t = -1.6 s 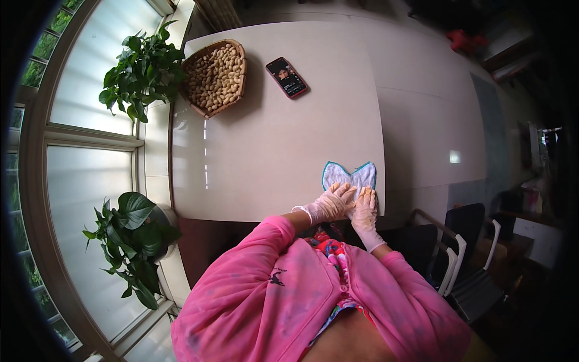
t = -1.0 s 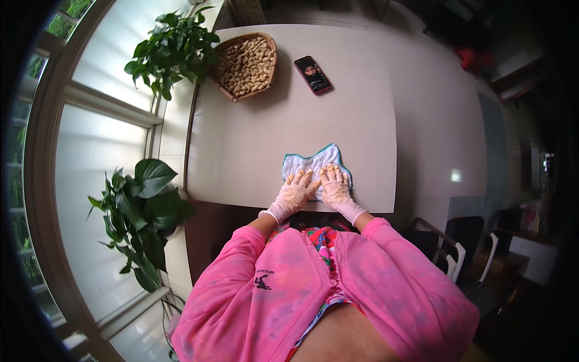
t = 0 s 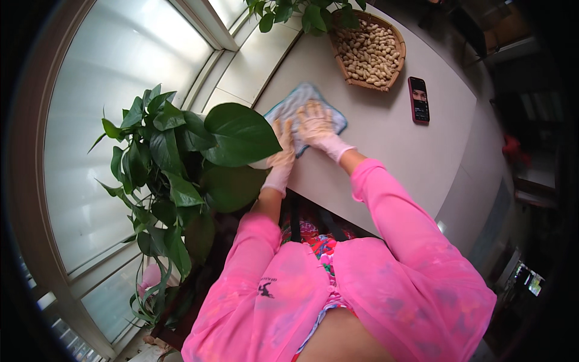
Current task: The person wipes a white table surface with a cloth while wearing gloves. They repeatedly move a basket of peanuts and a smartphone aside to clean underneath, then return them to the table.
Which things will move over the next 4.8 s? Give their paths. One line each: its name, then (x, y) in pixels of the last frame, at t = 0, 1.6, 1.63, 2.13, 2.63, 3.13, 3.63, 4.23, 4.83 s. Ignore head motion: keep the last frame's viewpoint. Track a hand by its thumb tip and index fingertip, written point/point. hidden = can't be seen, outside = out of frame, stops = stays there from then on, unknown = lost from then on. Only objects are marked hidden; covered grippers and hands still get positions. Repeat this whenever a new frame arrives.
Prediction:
white cloth with teal trim: (304, 116) (367, 163) (373, 160) (426, 180) (393, 212) (339, 146) (279, 138) (375, 138) (392, 207)
left hand: (290, 138)/(290, 123) (362, 185)/(370, 171) (367, 182)/(375, 168) (409, 201)/(420, 195) (372, 229)/(382, 229) (318, 162)/(326, 152) (278, 173)/(272, 156) (355, 170)/(367, 153) (372, 222)/(380, 219)
right hand: (301, 128)/(301, 111) (369, 168)/(370, 151) (374, 165)/(376, 148) (423, 191)/(434, 178) (382, 222)/(392, 210) (342, 154)/(344, 132) (273, 150)/(259, 135) (384, 146)/(388, 128) (387, 221)/(397, 207)

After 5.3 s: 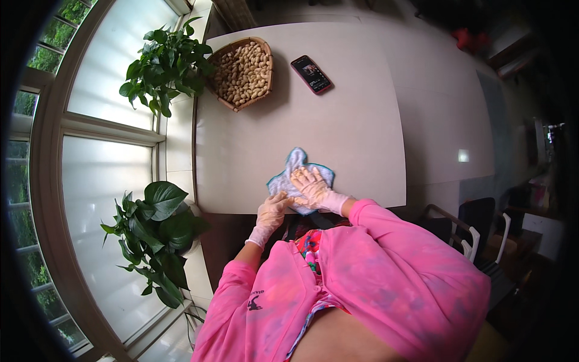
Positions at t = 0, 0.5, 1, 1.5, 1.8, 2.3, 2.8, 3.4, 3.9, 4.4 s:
white cloth with teal trim: (300, 180) (325, 168) (380, 153) (377, 164) (326, 158) (177, 161) (201, 130) (291, 152) (342, 169) (322, 178)
left hand: (283, 207)/(291, 200) (309, 196)/(318, 185) (320, 198)/(324, 184) (308, 199)/(309, 191) (274, 213)/(274, 208) (248, 203)/(237, 191) (252, 215)/(235, 202) (293, 178)/(289, 157) (335, 183)/(333, 179) (304, 192)/(303, 191)
right hand: (296, 200)/(293, 175) (330, 178)/(322, 165) (384, 164)/(379, 149) (369, 175)/(377, 155) (326, 169)/(322, 152) (203, 171)/(194, 163) (212, 135)/(201, 129) (304, 174)/(294, 158) (348, 189)/(340, 174) (322, 191)/(317, 178)

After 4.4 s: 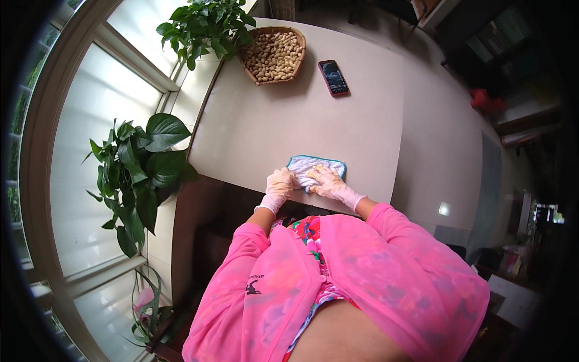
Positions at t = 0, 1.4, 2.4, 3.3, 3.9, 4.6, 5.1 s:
white cloth with teal trim: (316, 172) (300, 166) (300, 166) (298, 170) (292, 145) (354, 130) (360, 164)
left hand: (293, 181)/(293, 180) (337, 105)/(320, 87) (330, 102)/(321, 89) (279, 163)/(276, 157) (282, 168)/(280, 145) (349, 156)/(352, 138) (338, 183)/(350, 175)
right hand: (311, 186)/(309, 173) (334, 80)/(333, 56) (358, 70)/(350, 73) (316, 164)/(319, 162) (288, 164)/(287, 145) (350, 155)/(358, 136) (348, 187)/(358, 172)

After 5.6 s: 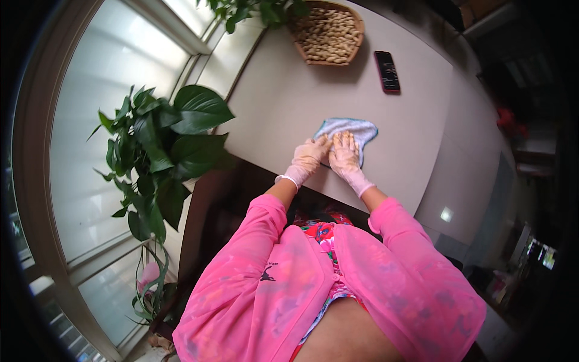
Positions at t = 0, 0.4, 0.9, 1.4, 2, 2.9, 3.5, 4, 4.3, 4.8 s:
white cloth with teal trim: (346, 138) (260, 115) (257, 127) (369, 162) (405, 142) (435, 74) (410, 151) (357, 139) (350, 152) (398, 186)
left hand: (320, 152)/(332, 141) (248, 137)/(246, 130) (257, 149)/(252, 136) (353, 182)/(363, 171) (383, 141)/(387, 125) (401, 135)/(401, 118) (393, 133)/(399, 117) (329, 151)/(336, 133) (325, 160)/(332, 144) (374, 192)/(383, 187)
right hand: (332, 154)/(338, 134) (247, 140)/(240, 126) (275, 142)/(262, 131) (373, 185)/(371, 170) (387, 148)/(388, 131) (435, 76)/(437, 67) (394, 165)/(398, 148) (334, 159)/(332, 140) (333, 168)/(331, 152) (386, 199)/(388, 183)

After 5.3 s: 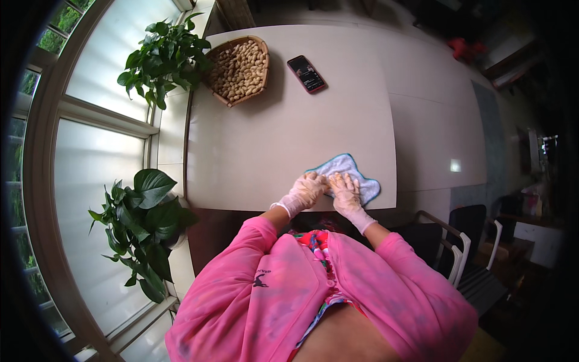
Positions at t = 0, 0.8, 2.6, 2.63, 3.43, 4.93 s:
white cloth with teal trim: (343, 178) (293, 173) (209, 184) (209, 186) (271, 119) (246, 181)
left hand: (323, 193)/(327, 189) (304, 183)/(304, 166) (221, 189)/(203, 189) (225, 191)/(206, 190) (286, 126)/(274, 107) (245, 200)/(243, 185)
right hand: (338, 195)/(331, 178) (322, 189)/(311, 177) (236, 190)/(223, 187) (238, 191)/(226, 187) (300, 127)/(293, 119) (263, 198)/(252, 186)

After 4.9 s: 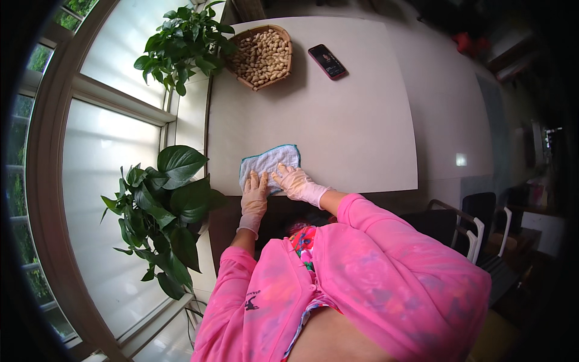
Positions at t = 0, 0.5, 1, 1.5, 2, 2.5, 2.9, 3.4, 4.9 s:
white cloth with teal trim: (270, 167) (314, 170) (358, 168) (366, 137) (384, 98) (395, 160) (352, 172) (317, 165) (364, 135)
left hand: (268, 187)/(266, 171) (311, 183)/(318, 169) (349, 170)/(353, 155) (339, 156)/(342, 135) (344, 155)/(349, 134) (339, 160)/(344, 140) (309, 175)/(309, 155) (307, 174)/(306, 157) (348, 149)/(357, 134)
right hand: (287, 184)/(276, 172) (341, 181)/(333, 175) (361, 174)/(359, 162) (364, 138)/(357, 127) (381, 95)/(380, 89) (388, 162)/(393, 162) (333, 182)/(335, 172) (313, 177)/(305, 163) (364, 140)/(364, 128)

